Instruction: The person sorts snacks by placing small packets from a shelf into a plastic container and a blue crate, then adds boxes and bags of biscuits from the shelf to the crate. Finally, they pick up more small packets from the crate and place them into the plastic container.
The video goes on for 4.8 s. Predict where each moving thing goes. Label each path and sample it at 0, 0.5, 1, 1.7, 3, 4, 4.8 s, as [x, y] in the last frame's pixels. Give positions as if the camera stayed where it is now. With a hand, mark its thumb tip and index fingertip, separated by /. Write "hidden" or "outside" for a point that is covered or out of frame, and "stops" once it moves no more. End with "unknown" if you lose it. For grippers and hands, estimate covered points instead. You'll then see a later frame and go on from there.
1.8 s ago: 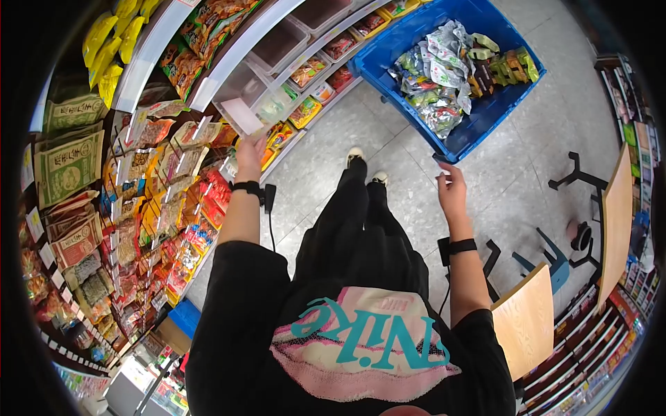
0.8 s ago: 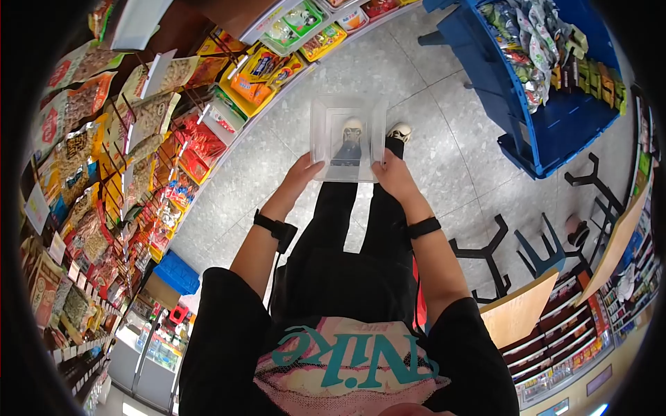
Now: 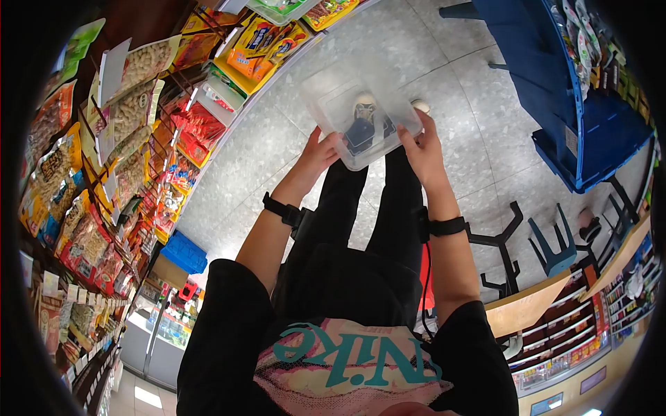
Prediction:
clear plastic container with red label: [362, 112] [363, 105] [380, 115] [384, 117] [404, 138] [392, 138] [389, 123]
left hand: [331, 133]/[334, 124] [347, 132]/[342, 126] [325, 123]/[335, 124] [338, 121]/[347, 129] [336, 123]/[373, 161] [311, 113]/[357, 155] [337, 142]/[342, 117]
right hand: [400, 126]/[414, 110] [391, 137]/[398, 122] [422, 135]/[422, 125] [422, 137]/[426, 119] [443, 133]/[451, 123] [435, 143]/[453, 126] [437, 142]/[444, 125]

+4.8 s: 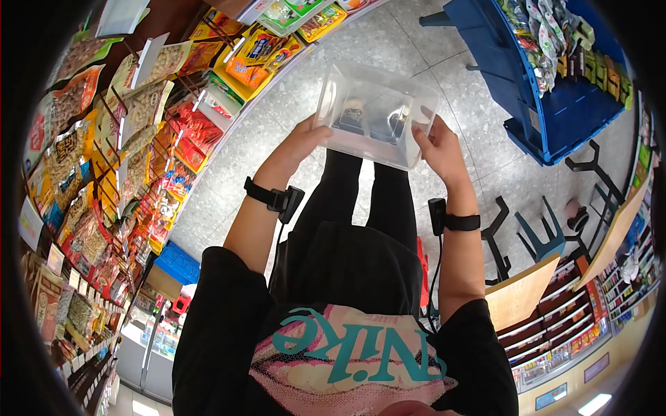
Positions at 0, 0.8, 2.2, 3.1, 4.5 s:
clear plastic container with red label: [375, 115] [388, 87] [469, 70] [480, 71] [443, 54]
silver duck-foot snack packet: hidden hidden [521, 50] [569, 70] [498, 82]
left hand: [332, 132]/[336, 113] [372, 113]/[353, 91] [457, 93]/[435, 72] [463, 84]/[447, 62] [431, 74]/[401, 54]
right hand: [415, 127]/[421, 115] [425, 124]/[441, 108] [519, 66]/[504, 47] [598, 77]/[581, 66] [533, 99]/[531, 95]

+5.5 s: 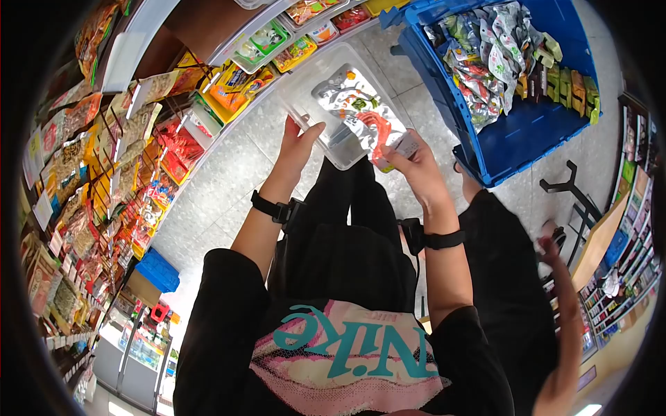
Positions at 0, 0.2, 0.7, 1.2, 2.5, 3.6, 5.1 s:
clear plastic container with red label: [335, 106] [350, 119] [365, 134] [378, 127] [358, 77] [373, 63] [364, 87]
silver duck-foot snack packet: [364, 114] [360, 134] [381, 161] [403, 154] [407, 84] [517, 77] hidden
left hand: [321, 125]/[300, 109] [333, 142]/[316, 116] [350, 166]/[326, 126] [366, 163]/[337, 115] [346, 107]/[320, 73] [354, 90]/[324, 67] [349, 111]/[314, 94]
right hand: [385, 148]/[387, 137] [378, 167]/[382, 153] [394, 196]/[401, 177] [412, 193]/[418, 171] [421, 133]/[427, 113] [526, 97]/[529, 108] [546, 48]/[534, 48]

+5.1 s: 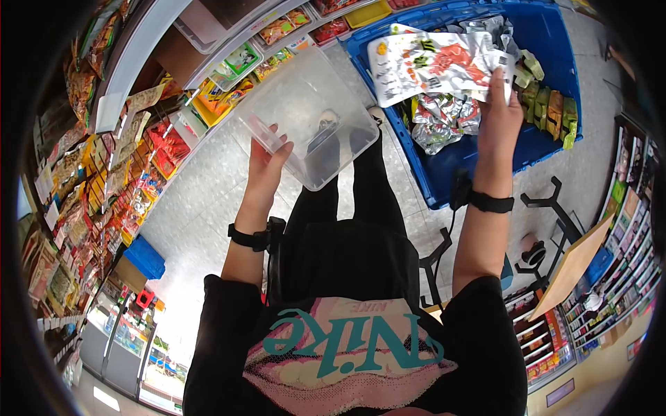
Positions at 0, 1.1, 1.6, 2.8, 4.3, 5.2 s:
clear plastic container with red label: [307, 119] [291, 114] [288, 119] [296, 127] [297, 118] [308, 116]
silver duck-foot snack packet: [439, 67] [299, 118] [284, 125] [290, 131] [308, 133] [308, 132]
silver duck-foot snack packet: hidden hidden hidden hidden [310, 89] [328, 102]
left hand: [288, 144]/[266, 124] [281, 142]/[253, 109] [277, 145]/[251, 112] [276, 141]/[270, 123] [281, 138]/[266, 114] [294, 140]/[272, 103]
right hand: [498, 74]/[488, 72] [331, 142]/[328, 129] [306, 148]/[311, 151] [309, 154]/[311, 162] [333, 157]/[328, 159] [338, 158]/[337, 152]

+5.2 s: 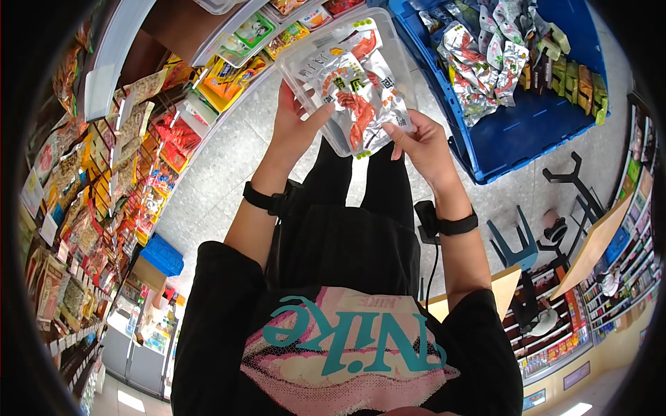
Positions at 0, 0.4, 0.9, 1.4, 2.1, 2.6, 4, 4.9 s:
clear plastic container with red label: [346, 81] [341, 78] [356, 89] [352, 91] [359, 99] [376, 117] [350, 84] [360, 96]
silver duck-foot snack packet: [349, 99] [352, 98] [359, 102] [360, 105] [367, 113] [372, 147] [392, 96] [362, 101]
silver duck-foot snack packet: [369, 64] [373, 66] [375, 73] [384, 92] [429, 91] [462, 53] stops
left hand: [332, 108]/[299, 70] [324, 102]/[301, 75] [339, 113]/[310, 74] [335, 112]/[302, 76] [335, 117]/[309, 74] [352, 127]/[329, 81] [322, 103]/[307, 80] [343, 113]/[325, 86]
right hand: [387, 127]/[383, 121] [392, 127]/[393, 115] [399, 118]/[392, 127] [414, 115]/[415, 114] [477, 80]/[474, 85] [374, 103]/[374, 87] [437, 102]/[433, 99] [388, 141]/[382, 125]

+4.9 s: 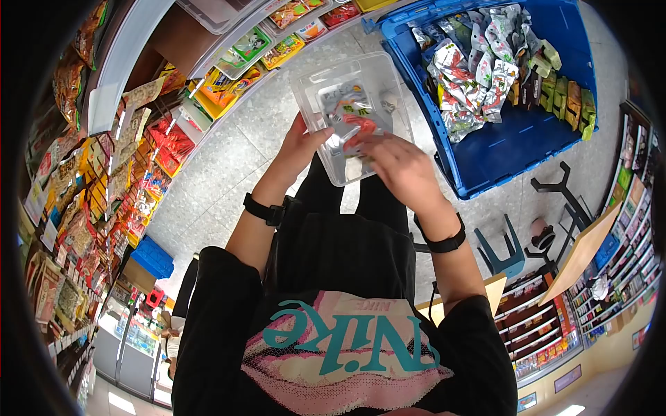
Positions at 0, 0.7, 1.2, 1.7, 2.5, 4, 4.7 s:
clear plastic container with red label: [351, 116] [367, 129] [365, 122] [353, 107] hidden [344, 119] [338, 120]
silver duck-foot snack packet: [498, 89] [498, 89] [498, 89] [498, 89] [493, 76] [361, 129] [347, 105]
silver duck-foot snack packet: [352, 125] [362, 125] [372, 114] [358, 100] hidden [334, 93] [320, 123]
left hand: [334, 134]/[317, 105] [342, 147]/[318, 97] [338, 137]/[330, 104] [328, 126]/[314, 97] unknown
right hand: [375, 162]/[369, 149] [359, 168]/[364, 141] [366, 164]/[365, 149] [463, 72]/[460, 54] [469, 64]/[469, 59] [382, 160]/[385, 165] [348, 140]/[358, 128]

